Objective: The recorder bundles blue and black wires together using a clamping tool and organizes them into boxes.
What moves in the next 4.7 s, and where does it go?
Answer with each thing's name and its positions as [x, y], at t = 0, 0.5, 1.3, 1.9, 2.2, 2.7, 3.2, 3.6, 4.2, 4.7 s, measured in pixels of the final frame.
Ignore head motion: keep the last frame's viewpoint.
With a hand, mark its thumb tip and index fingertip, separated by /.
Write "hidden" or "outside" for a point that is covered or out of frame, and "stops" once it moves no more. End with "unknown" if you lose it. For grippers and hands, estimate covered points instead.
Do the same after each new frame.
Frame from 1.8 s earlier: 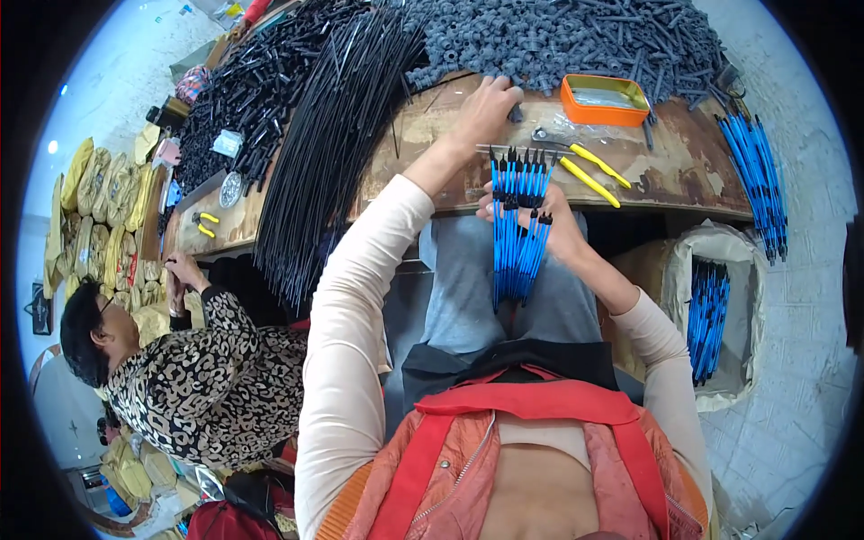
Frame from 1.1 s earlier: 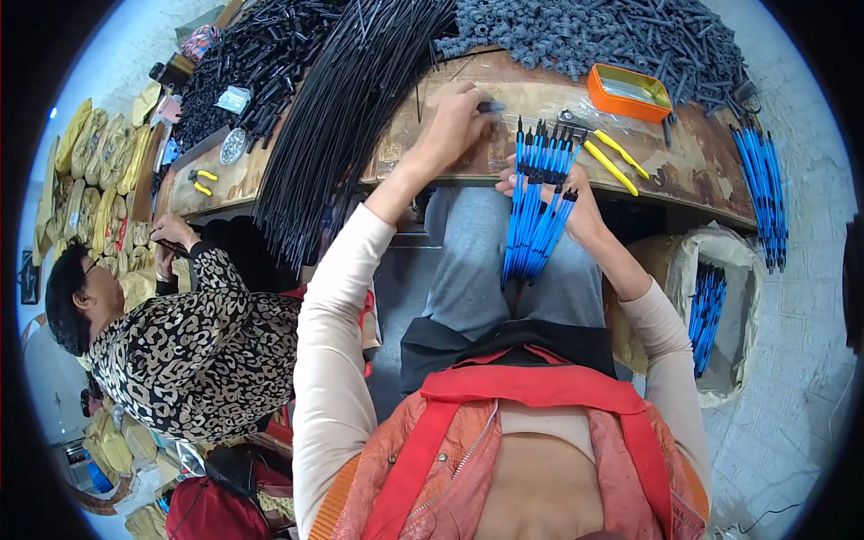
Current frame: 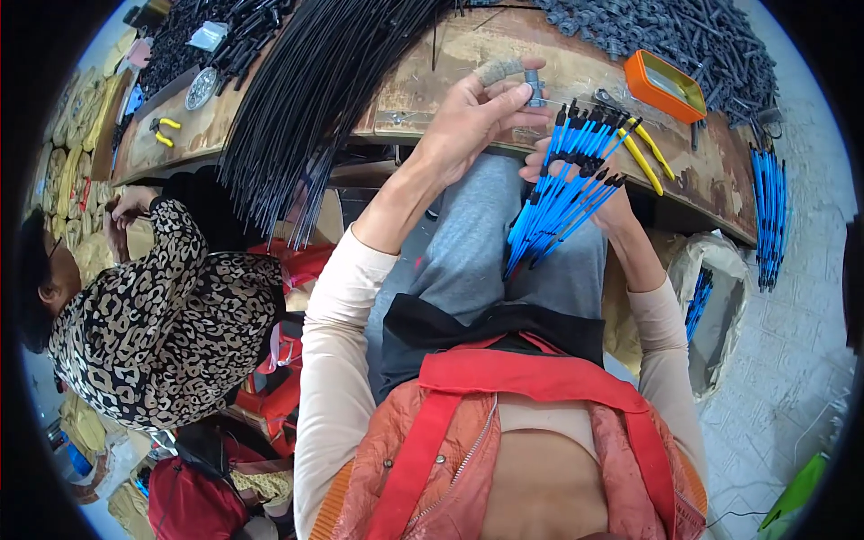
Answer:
bundle of blue and black umbrella ribs: [564, 186] [568, 185] [561, 180] [561, 172] [559, 175] [557, 177] [557, 171] stops
grey plastic umbrella runner: [533, 88] [536, 82] [537, 78] [534, 69] [526, 70] [533, 72] stops
left hand: [527, 89]/[535, 67] [532, 86]/[538, 63] [526, 82]/[532, 59] [518, 71]/[528, 49] [514, 70]/[522, 48] [517, 74]/[526, 51] [519, 70]/[524, 47] [521, 75]/[531, 56] [520, 78]/[532, 65] [544, 101]/[526, 63]
right hand: [561, 165]/[537, 139] [561, 164]/[543, 139] [555, 158]/[536, 139] [550, 150]/[531, 129] [548, 155]/[531, 132] [547, 156]/[528, 134] [547, 150]/[528, 131] [545, 151]/[529, 132] [541, 149]/[526, 131] [535, 147]/[521, 132]

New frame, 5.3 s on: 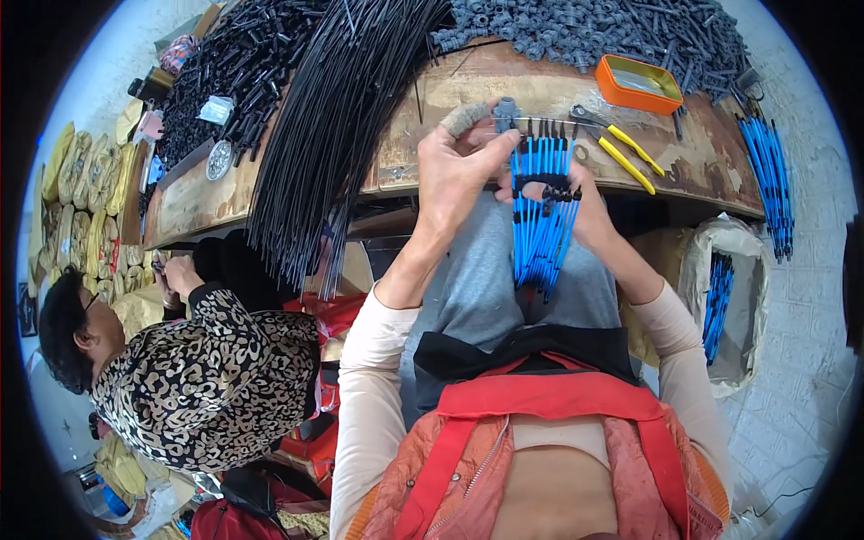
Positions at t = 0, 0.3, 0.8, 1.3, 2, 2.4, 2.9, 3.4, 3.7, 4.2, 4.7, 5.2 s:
bundle of blue and black umbrella ribs: [543, 207] [533, 205] [536, 204] [537, 206] [546, 219] [547, 221] [548, 227] [546, 246] [545, 254] [542, 282] [532, 299] [536, 301]
grey plastic umbrella runner: [506, 115] [496, 111] [509, 111] [511, 111] [526, 123] [527, 125] [522, 130] [518, 149] [516, 157] [521, 183] [509, 199] [508, 209]
left hand: [510, 138]/[495, 105] [502, 129]/[486, 102] [509, 131]/[495, 103] [510, 130]/[497, 104] [513, 139]/[529, 119] [510, 140]/[522, 120] [512, 144]/[526, 128] [503, 157]/[522, 139] [498, 178]/[518, 150] [503, 206]/[502, 178] [521, 234]/[502, 210] [523, 229]/[509, 213]
right hand: [525, 190]/[514, 165] [536, 185]/[533, 162] [540, 176]/[530, 163] [533, 182]/[528, 161] [547, 181]/[529, 181] [547, 187]/[530, 185] [547, 194]/[527, 187] [546, 223]/[563, 228] [545, 233]/[552, 237] [545, 262]/[553, 272] [525, 260]/[520, 259] [529, 269]/[525, 262]

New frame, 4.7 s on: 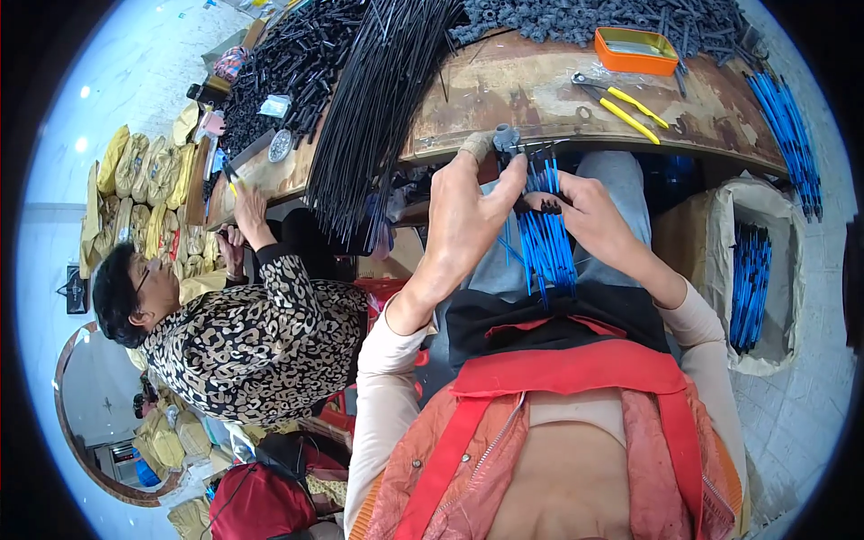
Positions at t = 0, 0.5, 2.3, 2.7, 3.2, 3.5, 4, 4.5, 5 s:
bundle of blue and black umbrella ribs: [541, 229] [547, 234] [550, 235] [549, 239] [544, 247] [542, 252] [524, 266] stops
grey plastic umbrella runner: [506, 139] [509, 149] [523, 155] [523, 155] [528, 168] [524, 171] [496, 201] [509, 198] [491, 215]
left hand: [517, 164]/[504, 151] [521, 163]/[513, 156] [534, 169]/[530, 153] [529, 164]/[535, 153] [531, 174]/[548, 164] [539, 183]/[541, 172] [527, 229]/[517, 201] [540, 217]/[532, 205] [526, 224]/[519, 217]
right hand: [533, 197]/[532, 200] [537, 204]/[537, 203] [538, 215]/[540, 233] [561, 213]/[557, 207] [555, 226]/[557, 234] [552, 225]/[562, 234] [540, 241]/[532, 230] [548, 240]/[541, 230] [617, 119]/[627, 94]

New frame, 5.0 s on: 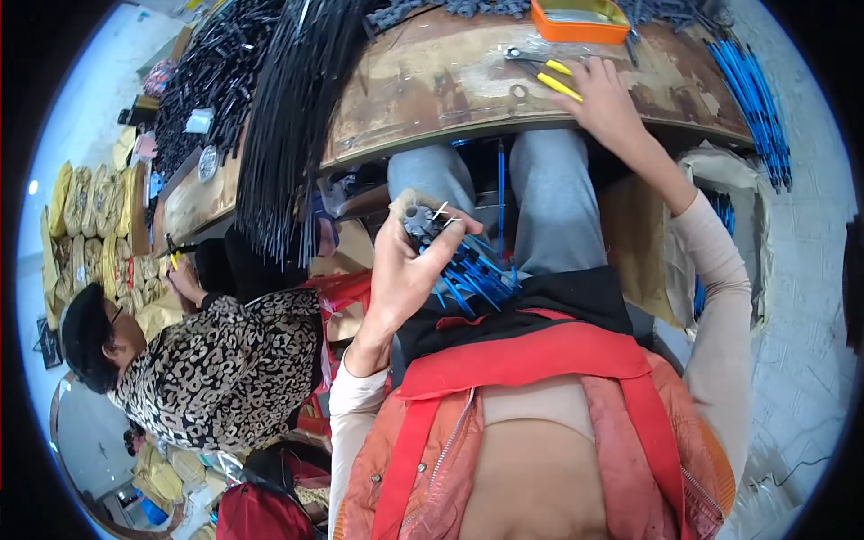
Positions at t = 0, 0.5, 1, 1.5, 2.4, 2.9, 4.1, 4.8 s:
bundle of blue and black umbrella ribs: [463, 267] [471, 285] [474, 301] [471, 301] [471, 300] [469, 297] [446, 281] [461, 309]
grey plastic umbrella runner: [419, 220] [440, 227] [453, 240] [466, 241] [455, 242] [455, 245] [405, 234] [440, 258]
yellow-handled pliers: [547, 73] [525, 195] [490, 206] [557, 268] [541, 247] [530, 268] [501, 239] [514, 272]
left hand: [458, 226]/[450, 219] [474, 236]/[466, 230] [482, 250]/[472, 239] [487, 260]/[486, 241] [508, 268]/[508, 222] [503, 284]/[494, 229] [451, 238]/[441, 224] [483, 295]/[479, 244]
right hand: [561, 93]/[572, 65] [557, 195]/[511, 162] [552, 189]/[474, 182] [587, 313]/[562, 253] [598, 265]/[569, 231] [545, 261]/[576, 293] [523, 248]/[506, 233] [543, 300]/[520, 263]

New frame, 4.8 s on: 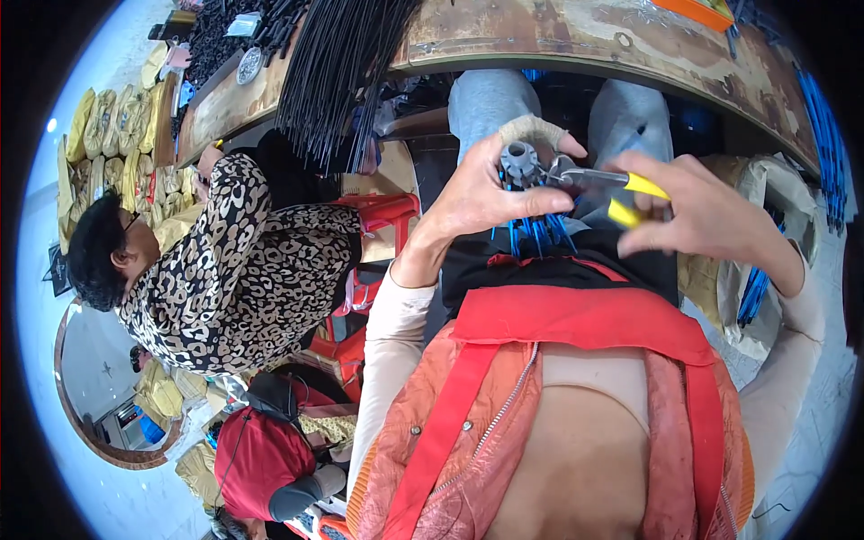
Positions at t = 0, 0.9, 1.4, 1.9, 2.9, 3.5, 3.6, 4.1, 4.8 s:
bundle of blue and black umbrella ribs: [535, 227] [519, 229] [517, 209] [518, 217] [508, 190] [577, 103] [611, 102] [564, 206] [565, 210]
grey plastic umbrella runner: [518, 159] [507, 163] [510, 147] [509, 154] [474, 118] hidden hidden hidden hidden
yellow-handled pliers: [614, 189] [612, 198] [616, 194] [589, 191] [571, 135] [699, 43] stops
left hand: [567, 213]/[567, 153] [563, 220]/[567, 153] [559, 214]/[573, 147] [565, 198]/[562, 156] [526, 138]/[518, 121] [399, 41]/[433, 42] [453, 42]/[484, 48] [519, 197]/[534, 176] [543, 188]/[542, 197]
right hand: [634, 237]/[611, 188] [648, 221]/[632, 184] [639, 240]/[635, 204] [590, 219]/[604, 231] [582, 176]/[605, 144] [610, 119]/[618, 15] [612, 116]/[631, 36] [573, 226]/[566, 159] [582, 209]/[571, 201]

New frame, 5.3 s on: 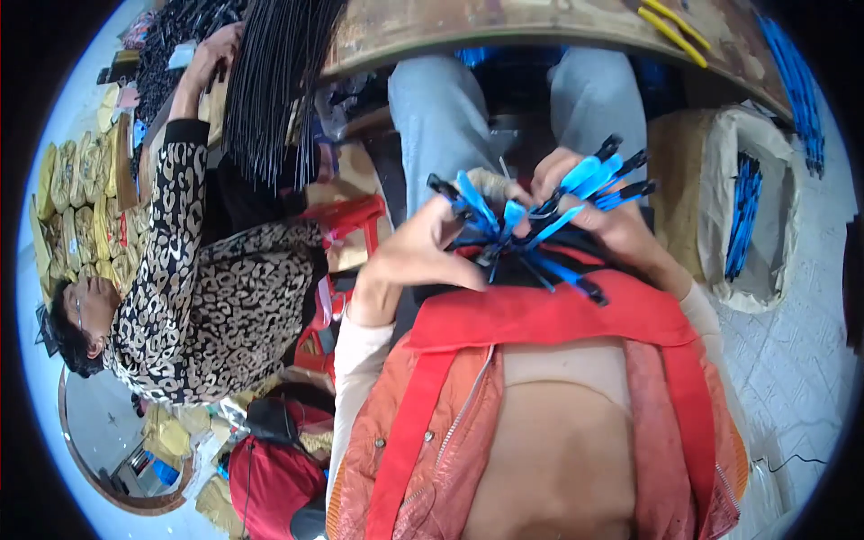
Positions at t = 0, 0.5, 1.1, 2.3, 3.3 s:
bundle of blue and black umbrella ribs: [537, 223] [574, 204] [475, 200] [571, 229] [582, 315]
grey plastic notched cap: hidden hidden hidden [545, 165] [583, 286]
left hand: [502, 243]/[517, 199] [562, 224]/[564, 205] [471, 202]/[479, 179] [552, 254]/[548, 217] [562, 326]/[571, 285]
right hand: [559, 206]/[543, 197] [597, 213]/[581, 201] [711, 1]/outside [553, 154]/[545, 152] [587, 278]/[586, 271]

